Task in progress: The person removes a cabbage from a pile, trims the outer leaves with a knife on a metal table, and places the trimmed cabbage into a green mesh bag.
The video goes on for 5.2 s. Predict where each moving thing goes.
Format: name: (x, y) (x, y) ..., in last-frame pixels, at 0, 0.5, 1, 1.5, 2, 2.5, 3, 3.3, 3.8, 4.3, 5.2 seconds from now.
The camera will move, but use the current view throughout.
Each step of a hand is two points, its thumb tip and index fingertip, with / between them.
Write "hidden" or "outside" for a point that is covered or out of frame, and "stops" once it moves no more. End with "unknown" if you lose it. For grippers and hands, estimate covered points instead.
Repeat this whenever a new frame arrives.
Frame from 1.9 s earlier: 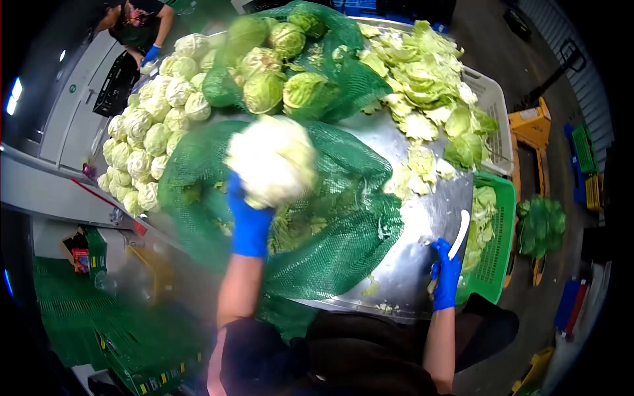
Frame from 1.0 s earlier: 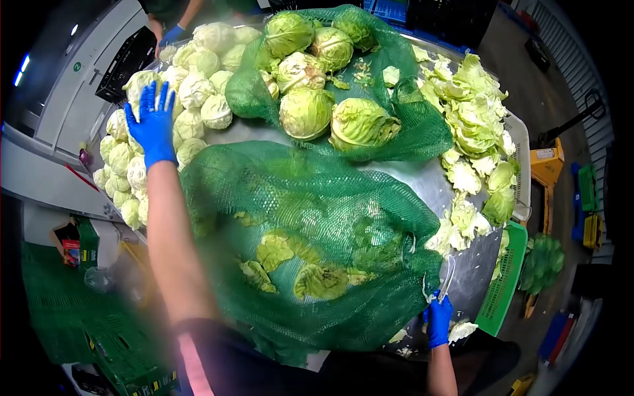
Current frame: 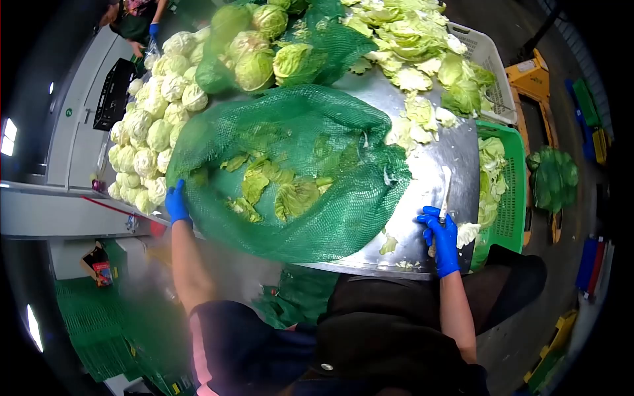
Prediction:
leafy green cabbage: hidden (234, 162) (234, 162) (309, 120) (304, 166) (395, 221) (460, 233) (463, 206) (436, 188) (428, 195) (423, 193)
curved knife: (444, 206) (437, 214) (471, 183) (470, 185) (469, 184) (487, 198) (504, 221) (515, 205) (468, 201) (458, 225) (439, 207)
green mesh bag: (287, 173) (296, 180) (316, 180) (344, 182) (366, 181) (366, 181) (337, 197) (322, 178) stops
left hand: (179, 180)/(172, 184) (180, 204)/(178, 194) (209, 188)/(202, 172) (343, 78)/(336, 72) (275, 108)/(285, 118) (392, 237)/(393, 193) (389, 166)/(390, 149) (465, 195)/(465, 170) (456, 170)/(453, 151) (447, 194)/(438, 162) (439, 182)/(429, 155)
right hand: (429, 217)/(426, 211) (425, 220)/(421, 215) (458, 189)/(455, 184) (458, 190)/(456, 185) (460, 188)/(455, 186) (474, 201)/(471, 193) (485, 229)/(497, 219) (505, 205)/(504, 201) (474, 208)/(461, 212) (453, 237)/(458, 234) (433, 230)/(443, 217)

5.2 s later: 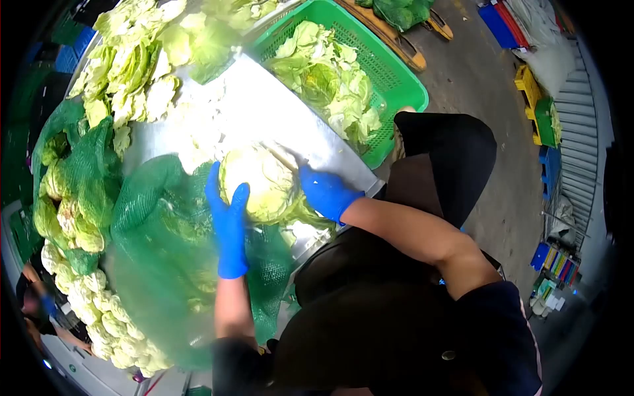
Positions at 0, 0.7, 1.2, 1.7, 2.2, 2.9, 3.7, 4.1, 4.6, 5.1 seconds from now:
leafy green cabbage: (259, 182) (287, 156) (285, 160) (266, 157) (268, 163) (280, 177) (275, 137) (292, 146) (260, 123) (292, 151)
curved knife: (290, 164) hidden hidden hidden (312, 107) hidden hidden (330, 99) hidden hidden
left hand: (245, 185)/(218, 164) (300, 168)/(237, 158) (291, 176)/(243, 152) (289, 174)/(217, 155) (290, 183)/(220, 155) (272, 216)/(251, 143) (312, 153)/(235, 131) (309, 180)/(253, 128) (295, 134)/(218, 131) (315, 171)/(247, 157)
right hand: (306, 189)/(304, 165) (344, 169)/(338, 134) (343, 117)/(338, 91) (288, 146)/(287, 118) (297, 119)/(303, 93) (300, 116)/(317, 83) (297, 130)/(300, 100) (321, 110)/(333, 104) (291, 120)/(295, 86) (298, 110)/(309, 89)

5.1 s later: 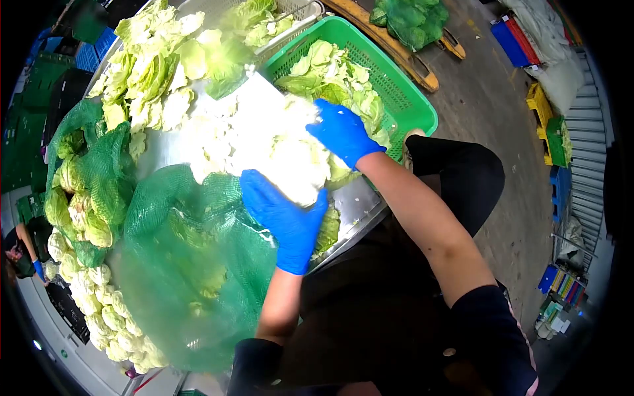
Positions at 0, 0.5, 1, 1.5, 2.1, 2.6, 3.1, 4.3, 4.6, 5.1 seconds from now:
leafy green cabbage: (295, 170) (275, 173) (267, 155) (307, 164) (276, 170) (269, 164) (283, 163) (306, 160) (289, 175) (288, 172)
curved knife: hidden hidden (350, 110) hidden hidden (359, 112) (327, 123) (332, 100) (333, 95) (295, 155)
left hand: (317, 190)/(252, 173) (279, 201)/(234, 164) (287, 169)/(233, 153) (331, 185)/(282, 152) (301, 191)/(243, 174) (287, 183)/(238, 163) (304, 192)/(247, 158) (328, 179)/(264, 140) (313, 197)/(249, 163) (296, 189)/(259, 162)
right hand: (304, 131)/(316, 110) (287, 167)/(278, 133) (334, 125)/(343, 122) (315, 134)/(317, 123) (309, 146)/(320, 100) (344, 137)/(347, 125) (312, 143)/(312, 122) (312, 107)/(330, 114) (323, 106)/(333, 96) (303, 183)/(303, 142)

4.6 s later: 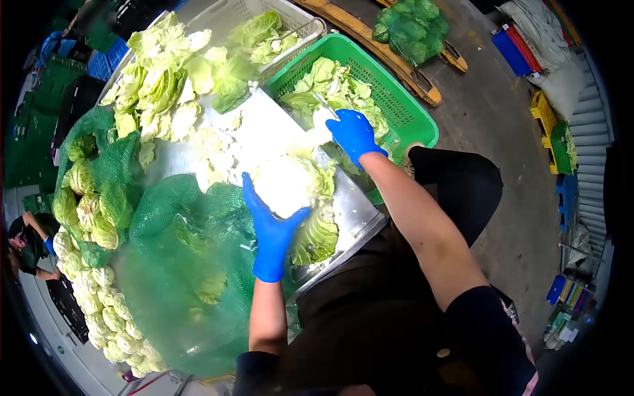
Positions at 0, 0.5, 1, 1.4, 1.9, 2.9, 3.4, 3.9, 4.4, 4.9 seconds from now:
leafy green cabbage: (285, 185) (284, 182) (288, 186) (286, 185) (290, 189) (289, 179) (282, 180) (279, 176) (277, 205) (259, 193)
curved knife: (330, 110) (291, 166) (303, 161) (296, 173) (313, 147) (324, 145) (296, 176) (302, 160) (307, 146) (320, 167)
left hand: (308, 206)/(248, 173) (291, 197)/(257, 172) (295, 201)/(259, 166) (299, 207)/(260, 164) (302, 201)/(268, 166) (318, 197)/(259, 174) (303, 193)/(252, 159) (305, 189)/(252, 169) (287, 224)/(240, 200) (258, 202)/(227, 184)
right hand: (320, 121)/(330, 111) (297, 192)/(299, 154) (304, 191)/(307, 155) (309, 195)/(312, 158) (296, 167)/(302, 129) (305, 169)/(315, 151) (308, 191)/(314, 152) (305, 160)/(306, 147) (303, 163)/(312, 134) (306, 195)/(305, 173)

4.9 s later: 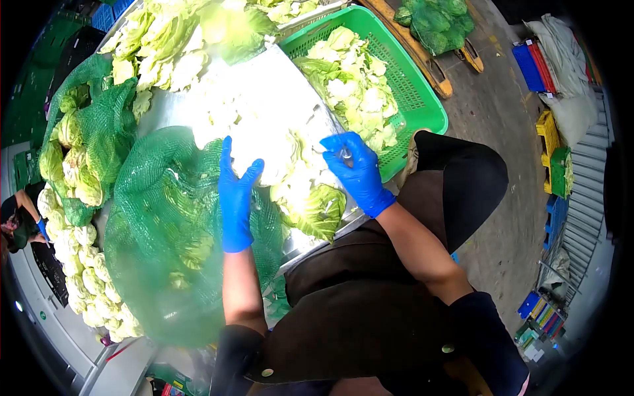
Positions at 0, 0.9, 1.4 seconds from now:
leafy green cabbage: (263, 153) (255, 147) (237, 149)
curved knife: (337, 134) (316, 142) (363, 72)
left hand: (261, 164)/(228, 141) (272, 160)/(225, 135) (198, 165)/(222, 141)
right hand: (317, 161)/(319, 138) (316, 157)/(319, 153) (344, 118)/(353, 61)

